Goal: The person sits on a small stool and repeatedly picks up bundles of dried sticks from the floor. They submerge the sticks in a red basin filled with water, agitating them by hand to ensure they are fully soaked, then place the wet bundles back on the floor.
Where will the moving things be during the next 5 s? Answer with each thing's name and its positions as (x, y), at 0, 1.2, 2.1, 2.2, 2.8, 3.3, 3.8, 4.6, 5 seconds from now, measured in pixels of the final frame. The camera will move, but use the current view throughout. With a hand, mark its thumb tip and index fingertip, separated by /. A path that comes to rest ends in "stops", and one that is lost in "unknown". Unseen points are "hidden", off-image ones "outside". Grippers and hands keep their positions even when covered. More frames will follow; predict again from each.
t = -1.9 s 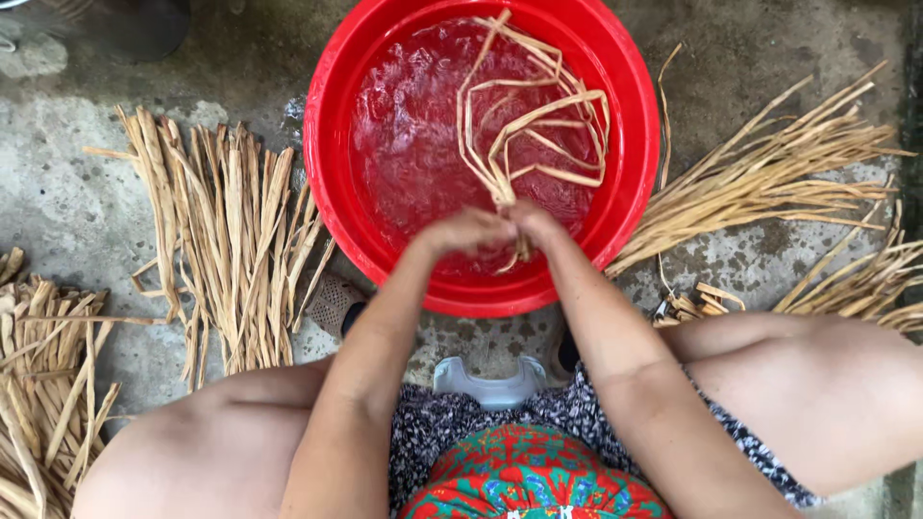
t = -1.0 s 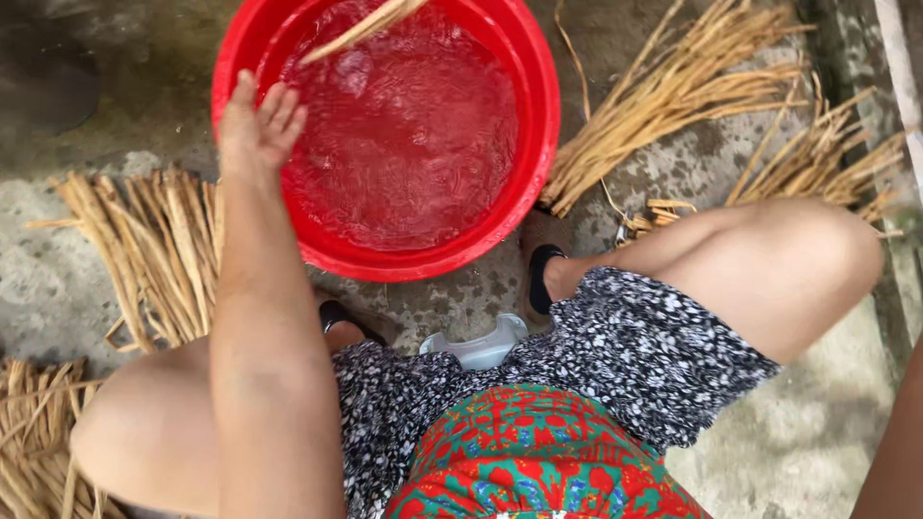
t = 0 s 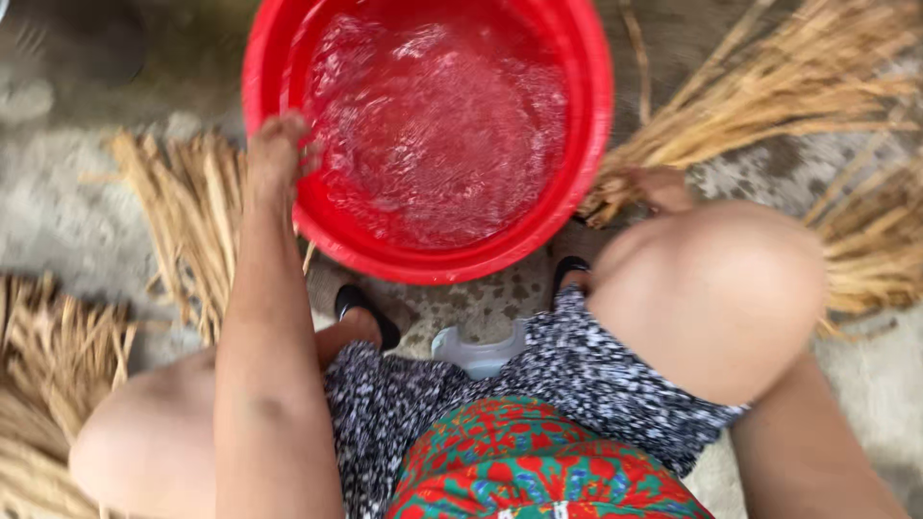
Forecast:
bundle of dried sticks: hidden (263, 254) (259, 243) (229, 239) (140, 164) (287, 30) (461, 65) (448, 76) (410, 108)
left hand: (299, 122)/(301, 115) (336, 263)/(265, 243) (273, 234)/(261, 238) (252, 228)/(237, 227) (216, 146)/(190, 117) (370, 76)/(368, 15) (346, 108)/(336, 93) (414, 155)/(413, 168) (444, 159)/(451, 172)
right hand: (664, 148)/(660, 161) (572, 25)/outside (563, 34)/(631, 1) (564, 34)/(631, 10) outside (386, 120)/(387, 105) (483, 168)/(486, 165) (489, 149)/(493, 154) (422, 207)/(423, 196)

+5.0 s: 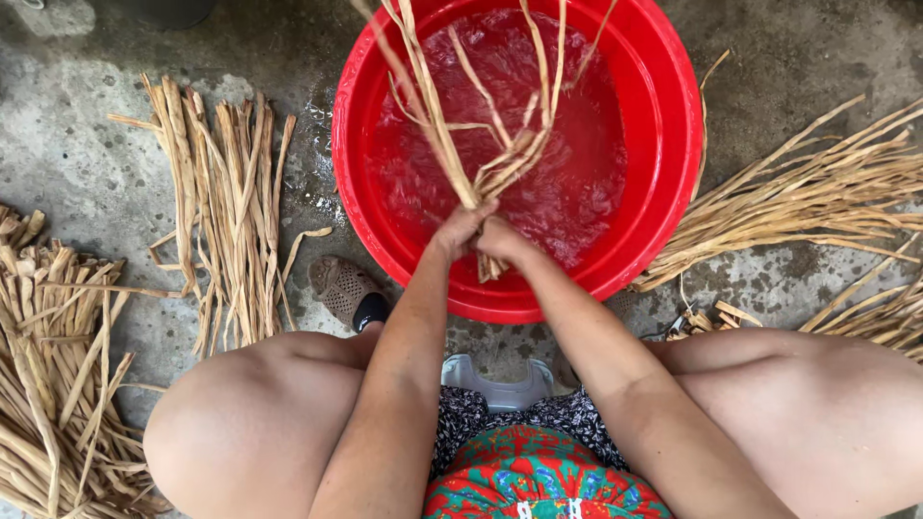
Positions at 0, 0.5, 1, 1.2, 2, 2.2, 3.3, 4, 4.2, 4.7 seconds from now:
bundle of dried sticks: (473, 137) (505, 126) (479, 133) (501, 132) (484, 153) (492, 123) (445, 128) (502, 116) (408, 58) (437, 103)
left hand: (495, 196)/(494, 206) (512, 204)/(509, 214) (457, 196)/(455, 205) (478, 221)/(474, 228) (362, 205)/(351, 197) (396, 191)/(377, 196) (373, 218)/(357, 221) (448, 194)/(423, 188) (435, 100)/(431, 73) (469, 194)/(463, 195)
right hand: (462, 237)/(462, 224) (521, 150)/(535, 108) (608, 161)/(599, 170) (484, 183)/(486, 187) (622, 138)/(583, 140) (495, 138)/(481, 157) (541, 143)/(512, 167) (610, 133)/(571, 132) (569, 156)/(552, 159) (555, 179)/(563, 196)

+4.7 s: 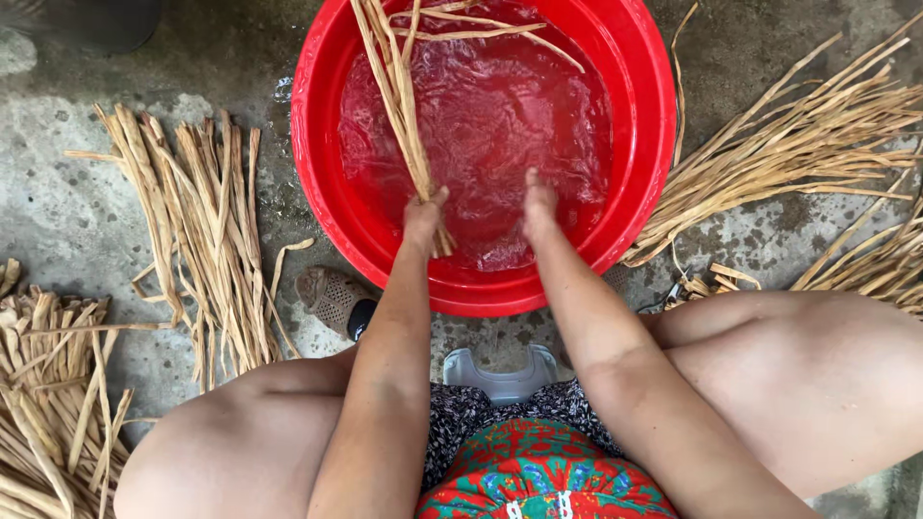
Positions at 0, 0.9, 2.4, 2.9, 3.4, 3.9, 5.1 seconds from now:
bundle of dried sticks: (401, 94) (400, 119) (446, 113) (441, 114) (463, 111) (507, 147) (508, 214)
left hand: (447, 184)/(441, 186) (433, 156)/(457, 161) (426, 158)/(450, 162) (424, 152)/(457, 157) (469, 171)/(454, 174) (480, 171)/(508, 200) (524, 237)/(524, 236)
right hand: (532, 158)/(542, 174) (450, 178)/(445, 182) (422, 172)/(424, 168) (449, 164)/(451, 139) (542, 135)/(544, 151) (497, 150)/(491, 153) (512, 129)/(520, 114)

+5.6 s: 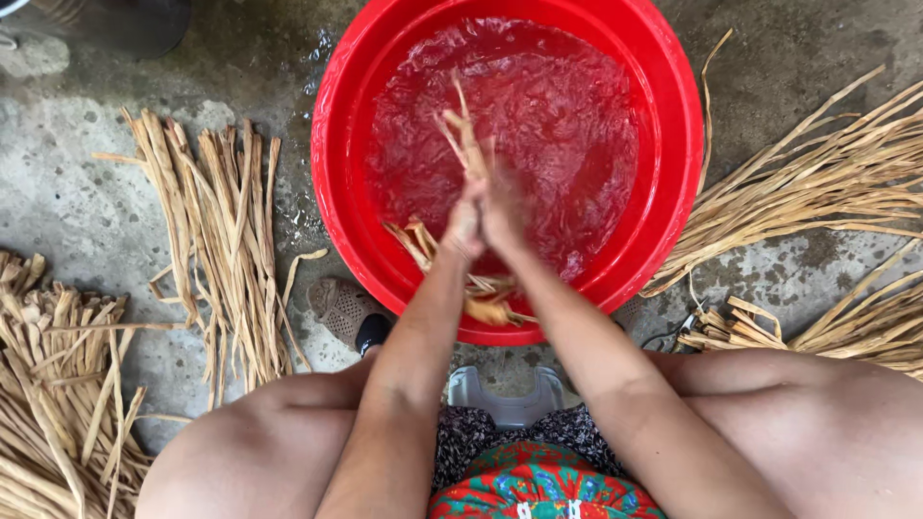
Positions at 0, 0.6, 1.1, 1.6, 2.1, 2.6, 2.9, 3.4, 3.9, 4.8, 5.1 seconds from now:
bundle of dried sticks: (464, 238) (514, 238) (516, 139) (504, 121) (500, 145) (479, 154) (471, 150) (473, 122) (491, 127) (212, 146) (276, 103)
left hand: (488, 179)/(494, 165) (534, 176)/(527, 180) (467, 134)/(435, 132) (511, 177)/(527, 169) (500, 180)/(489, 171) (507, 224)/(492, 234) (533, 282)/(537, 277) (469, 199)/(466, 201) (509, 253)/(484, 247) (107, 283)/(134, 273) (285, 183)/(284, 154)
right hand: (480, 180)/(483, 156) (517, 164)/(507, 184) (568, 140)/(576, 149) (515, 158)/(511, 158) (540, 159)/(530, 170) (513, 212)/(519, 217) (480, 234)/(482, 225) (472, 190)/(459, 194) (489, 170)/(483, 181) (612, 146)/(593, 146) (513, 154)/(519, 100)

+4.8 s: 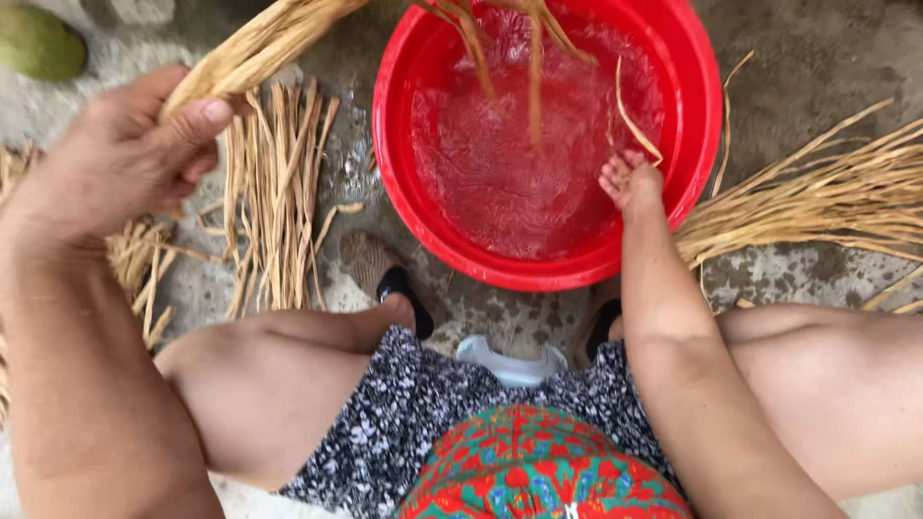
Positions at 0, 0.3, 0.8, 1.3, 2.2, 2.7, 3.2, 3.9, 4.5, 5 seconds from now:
bundle of dried sticks: (339, 12) (381, 9) (552, 36) outside (551, 185) (533, 80) (507, 98) (524, 81) (478, 111) outside
left hand: (244, 96)/(252, 112) (374, 73)/(373, 61) (520, 103)/(524, 87) (449, 73)/(435, 76) (464, 245)/(446, 235) (467, 183)/(457, 166) (478, 233)/(474, 220) (529, 183)/(513, 202) (438, 71)/(442, 68) (440, 88)/(441, 99)
right hand: (638, 148)/(621, 148) (550, 131)/(561, 84) (582, 63)/(556, 69) (579, 110)/(632, 34) (632, 126)/(607, 123) (543, 177)/(543, 177) (505, 188)/(517, 200) (508, 215)/(505, 219) (540, 189)/(549, 210) outside

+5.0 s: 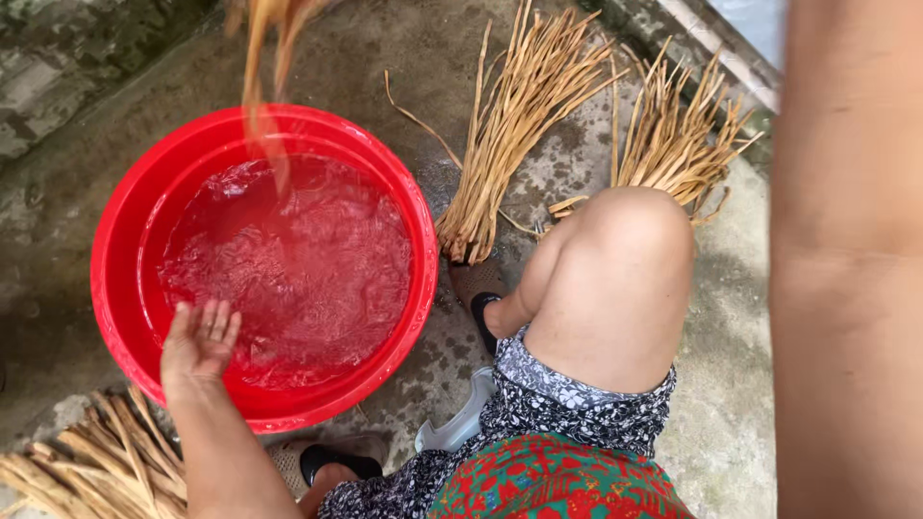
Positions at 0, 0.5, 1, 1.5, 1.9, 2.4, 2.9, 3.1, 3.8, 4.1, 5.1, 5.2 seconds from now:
bundle of dried sticks: (271, 36) (521, 113) (511, 116) hidden hidden hidden hidden hidden hidden hidden hidden hidden
bundle of dried sticks: hidden hidden hidden hidden outside outside outside outside (168, 363) (204, 281) (258, 260) (250, 262)
left hand: (178, 308)/(196, 308) (217, 318)/(221, 311) (114, 333)/(118, 329) outside outside outside outside outside unknown
right hand: outside (516, 106)/(515, 108) (497, 169)/(510, 170) (466, 89)/(474, 85) unknown

